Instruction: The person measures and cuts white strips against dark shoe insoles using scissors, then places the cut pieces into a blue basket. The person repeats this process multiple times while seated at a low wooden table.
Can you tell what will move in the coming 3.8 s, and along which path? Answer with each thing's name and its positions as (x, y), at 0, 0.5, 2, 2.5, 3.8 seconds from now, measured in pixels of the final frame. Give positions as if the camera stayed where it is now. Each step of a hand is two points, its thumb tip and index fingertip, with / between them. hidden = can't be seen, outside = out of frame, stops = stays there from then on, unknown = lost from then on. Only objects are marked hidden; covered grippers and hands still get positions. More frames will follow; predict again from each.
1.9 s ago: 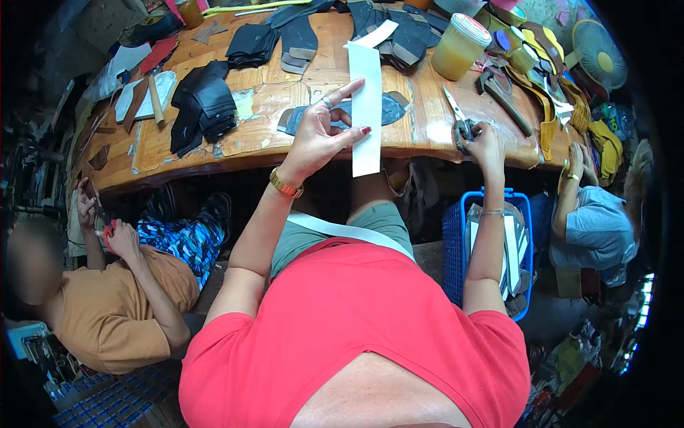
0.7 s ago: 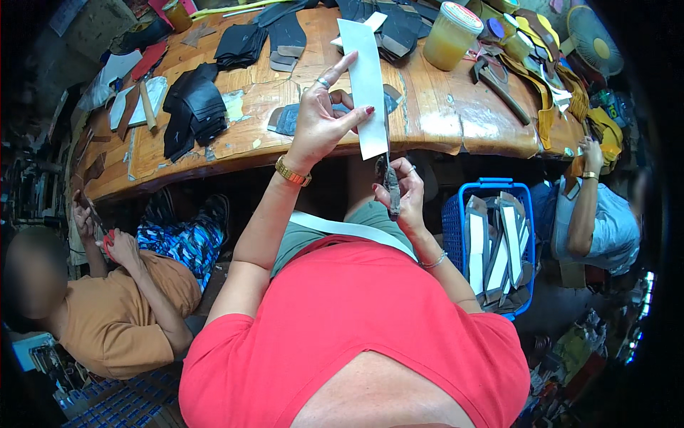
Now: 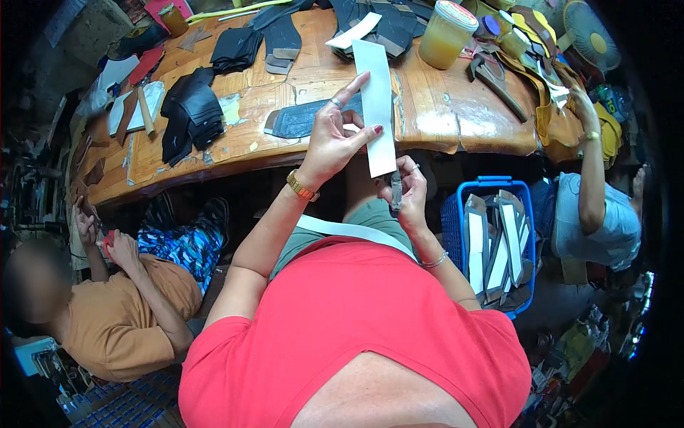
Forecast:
scissors with dark wrapped handles: (395, 174) (401, 181) (411, 175) (410, 178) (456, 104)
short white strip: (377, 108) (385, 134) (396, 150) (395, 154) (328, 109)
left hand: (381, 135)/(365, 82) (384, 125)/(372, 77) (396, 145)/(384, 99) (395, 143)/(386, 104) (262, 101)/(258, 98)
right hand: (375, 185)/(388, 173) (379, 189)/(393, 178) (385, 184)/(398, 168) (390, 182)/(400, 169) (395, 111)/(406, 80)

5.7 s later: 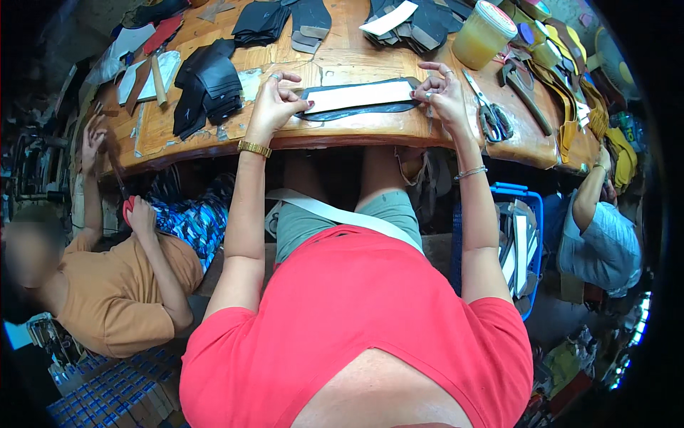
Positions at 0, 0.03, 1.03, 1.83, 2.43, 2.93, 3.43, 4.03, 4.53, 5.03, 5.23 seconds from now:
dark insole with brown tips: (358, 101) (358, 101) (358, 101) (358, 101) (358, 101) (358, 101) (358, 101) (362, 98) (370, 97) (368, 91) (368, 90)
left hand: (312, 104)/(298, 81) (312, 104)/(298, 81) (312, 106)/(300, 85) (315, 108)/(302, 92) (314, 106)/(304, 98) (397, 127)/(395, 91) (345, 130)/(324, 92) (320, 116)/(310, 80) (329, 104)/(317, 66) (307, 81)/(313, 64) (304, 80)/(311, 64)
right hand: (415, 93)/(421, 67) (415, 93)/(420, 67) (414, 94)/(420, 68) (413, 100)/(415, 76) (355, 130)/(361, 84) (386, 120)/(405, 77) (396, 118)/(419, 77) (411, 103)/(438, 69) (422, 105)/(442, 62) (420, 97)/(431, 62) (419, 92)/(434, 61)

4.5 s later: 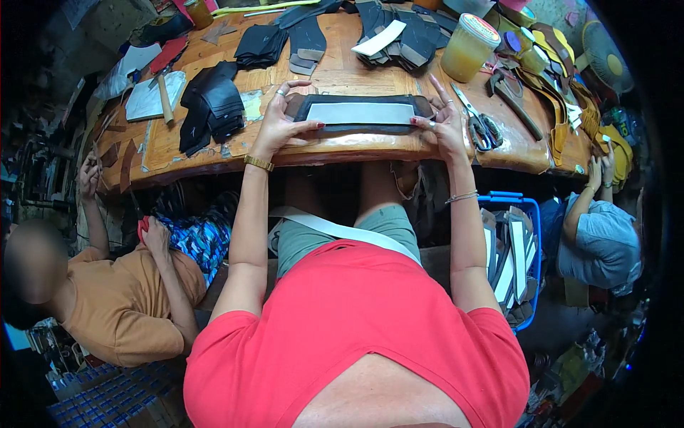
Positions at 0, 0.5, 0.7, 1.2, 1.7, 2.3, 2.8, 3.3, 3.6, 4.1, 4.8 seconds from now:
short white strip: (361, 113) (361, 107) (361, 107) (364, 107) (365, 106) (368, 109) (374, 125) (357, 43) outside (272, 5) (333, 10)
dark insole with brown tips: (361, 114) (360, 109) (360, 109) (362, 108) (363, 107) (366, 110) (374, 127) (358, 46) (272, 2) (273, 7) (333, 13)
left hand: (325, 123)/(313, 87) (304, 102)/(309, 85) (301, 100)/(308, 85) (308, 111)/(304, 85) (307, 109)/(305, 84) (313, 114)/(309, 87) (339, 133)/(344, 118) (314, 67)/(318, 48) (253, 24)/(250, 15) (253, 32)/(251, 24) (309, 31)/(309, 23)
right hand: (413, 120)/(431, 77) (411, 113)/(421, 79) (410, 108)/(424, 77) (415, 110)/(426, 79) (417, 108)/(429, 79) (417, 107)/(430, 79) (420, 106)/(431, 80) (445, 93)/(437, 81) (443, 96)/(438, 98) (453, 94)/(440, 104) (445, 94)/(431, 104)

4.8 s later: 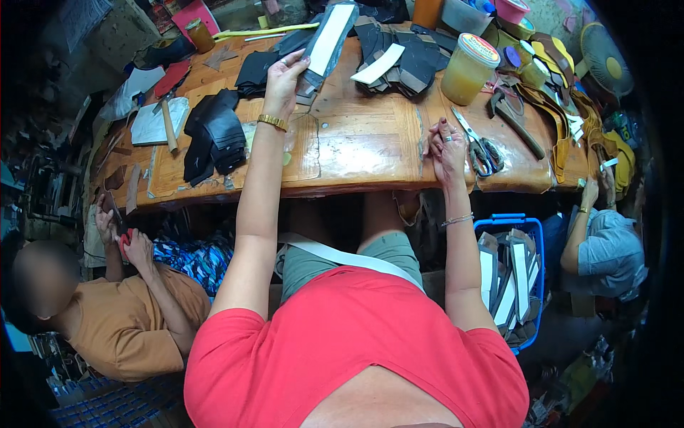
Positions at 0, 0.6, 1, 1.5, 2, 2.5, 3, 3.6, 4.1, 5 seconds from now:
short white strip: (330, 37) (390, 32) (400, 50) stops
dark insole with brown tips: (330, 41) (388, 35) (399, 53) stops
dark insole with brown tips: (297, 39) (297, 39) (297, 39) (297, 39) (306, 32) (305, 5) (320, 27) (368, 151) (365, 152) (362, 151)
left hand: (308, 59)/(307, 50) (370, 46)/(371, 37) (379, 51)/(366, 36) (304, 50)/(293, 40) (296, 50)/(283, 36) outside outside (324, 144)/(323, 126) (356, 226)/(365, 222) (355, 191)/(375, 203)
right hand: (445, 120)/(431, 130) (441, 117)/(427, 110) (436, 118)/(423, 111) (423, 128)/(416, 122) (420, 130)/(413, 124) (425, 129)/(418, 121) (433, 124)/(422, 110) (425, 130)/(435, 102) (428, 130)/(434, 115) (430, 128)/(434, 117)

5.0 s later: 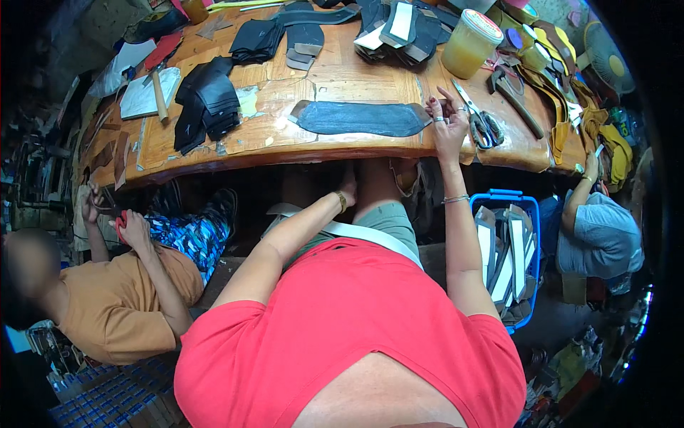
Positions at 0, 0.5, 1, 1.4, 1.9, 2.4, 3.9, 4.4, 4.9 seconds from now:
long white strip: (348, 230) (348, 230) (348, 230) (343, 227) (320, 218) (340, 223) (337, 175) (326, 196) (316, 195)
left hand: (351, 162)/(371, 175) (373, 186)/(364, 215) (310, 209)/(300, 199) (288, 215)/(276, 215) (282, 193)/(274, 185) (326, 175)/(339, 154) (333, 145)/(339, 124) (349, 169)/(361, 150) (355, 171)/(364, 153)
right hand: (432, 99)/(437, 89) (432, 100)/(438, 90) (402, 116)/(419, 87) (430, 105)/(440, 89) (387, 152)/(387, 130) (358, 166)/(372, 113) (363, 178)/(360, 136) (402, 146)/(408, 110) (398, 153)/(409, 113)

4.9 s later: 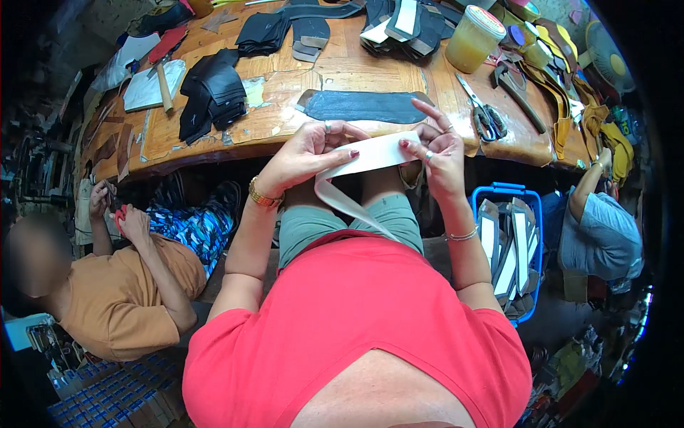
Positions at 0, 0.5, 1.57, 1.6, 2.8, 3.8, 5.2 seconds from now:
scissors with dark wrapped handles: (481, 109) (481, 109) (481, 109) (481, 109) (481, 109) (475, 115) (330, 138)
long white strip: (323, 182) (256, 109) (263, 138) (263, 138) (280, 161) stops
left hand: (361, 158)/(369, 142) (294, 100)/(293, 89) (309, 111)/(311, 99) (309, 110)/(311, 99) (329, 109)/(325, 98) stops
right hand: (404, 141)/(414, 103) (450, 81)/(457, 48) (412, 106)/(425, 78) (412, 106)/(425, 78) (429, 89)/(431, 62) (480, 132)/(485, 114) (330, 140)/(322, 152)

